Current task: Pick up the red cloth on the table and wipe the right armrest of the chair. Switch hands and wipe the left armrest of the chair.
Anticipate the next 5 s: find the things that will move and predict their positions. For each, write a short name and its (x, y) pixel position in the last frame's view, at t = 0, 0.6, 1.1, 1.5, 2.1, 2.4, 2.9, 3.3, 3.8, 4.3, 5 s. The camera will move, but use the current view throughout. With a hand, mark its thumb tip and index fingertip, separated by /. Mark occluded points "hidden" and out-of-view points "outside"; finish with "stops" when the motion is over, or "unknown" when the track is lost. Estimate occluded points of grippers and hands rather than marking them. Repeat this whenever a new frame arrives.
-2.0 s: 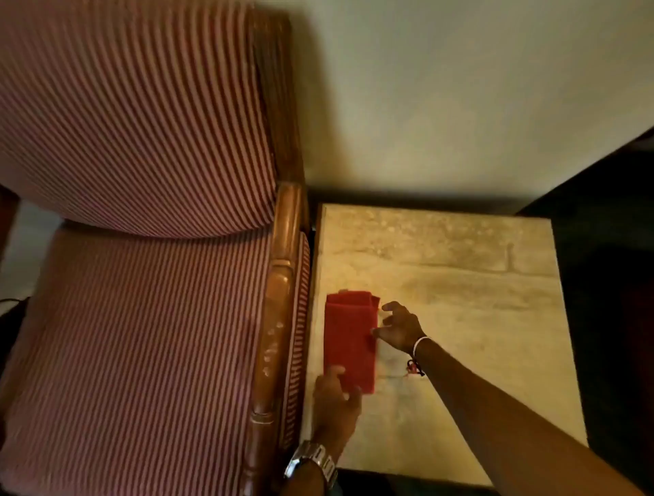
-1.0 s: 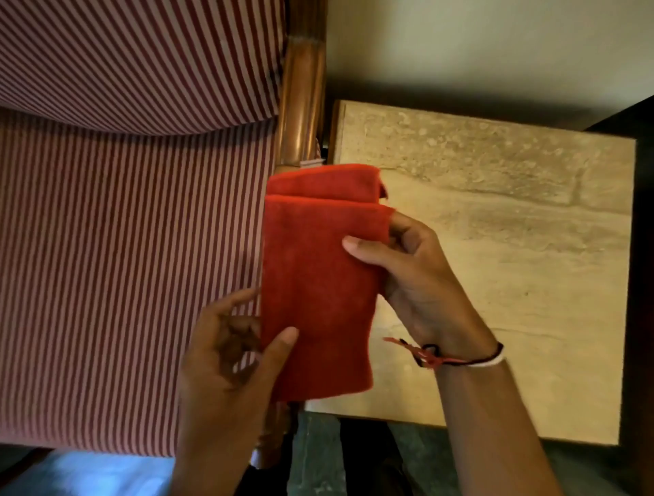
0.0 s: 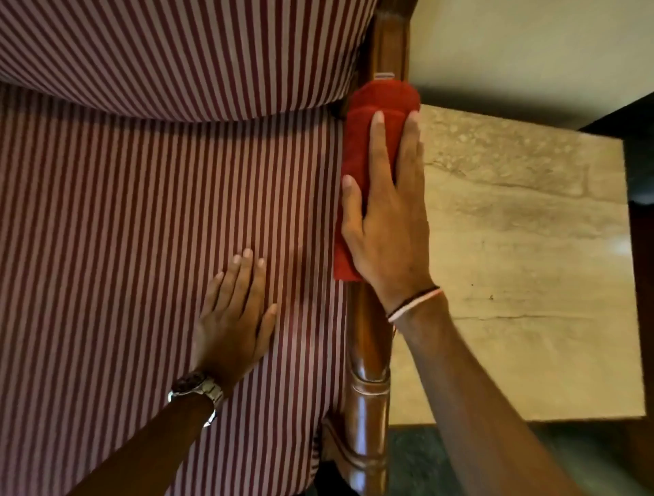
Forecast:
folded red cloth: (376, 182) (376, 179) (374, 191) (374, 192) (376, 212) (374, 202) (374, 208) (372, 305) (380, 303) outside outside
left hand: (268, 303)/(255, 262) (268, 303)/(253, 264) (265, 305)/(252, 264) (267, 304)/(253, 264) (263, 303)/(250, 264) (263, 302)/(251, 263) (264, 304)/(252, 265) (271, 301)/(257, 265) (358, 306)/(337, 273) outside outside
right hand: (350, 176)/(386, 120) (351, 183)/(386, 123) (342, 197)/(381, 135) (343, 193)/(385, 131) (337, 218)/(385, 154) (334, 222)/(358, 146) (338, 231)/(365, 151) (318, 314)/(372, 241) (409, 259)/(404, 212) outside (48, 296)/(75, 247)

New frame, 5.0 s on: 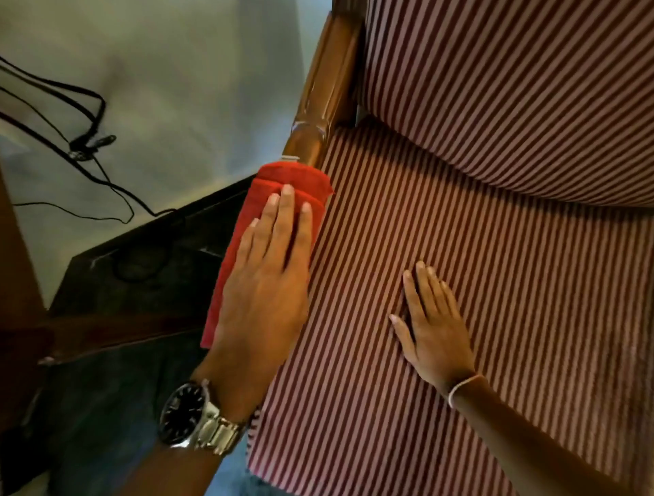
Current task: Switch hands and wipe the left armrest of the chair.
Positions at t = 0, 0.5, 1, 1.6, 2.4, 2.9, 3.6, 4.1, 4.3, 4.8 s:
folded red cloth: (266, 256) (310, 131) (291, 192) (313, 138) (268, 257) (268, 256) (288, 197) (275, 240) (279, 243) (423, 281)
left hand: (301, 270)/(297, 201) (342, 125)/(326, 68) (324, 200)/(334, 139) (333, 147)/(345, 82) (296, 259)/(290, 208) (293, 270)/(299, 212) (321, 194)/(311, 139) (309, 245)/(307, 189) (266, 246)/(222, 197) (425, 329)/(417, 271)
right hand: (395, 316)/(410, 278) (394, 313)/(408, 273) (394, 311)/(409, 273) (394, 312)/(410, 274) (393, 313)/(409, 275) (394, 312)/(410, 273) (393, 313)/(410, 273) (373, 289)/(388, 264) (326, 204)/(315, 203) (452, 213)/(440, 206)

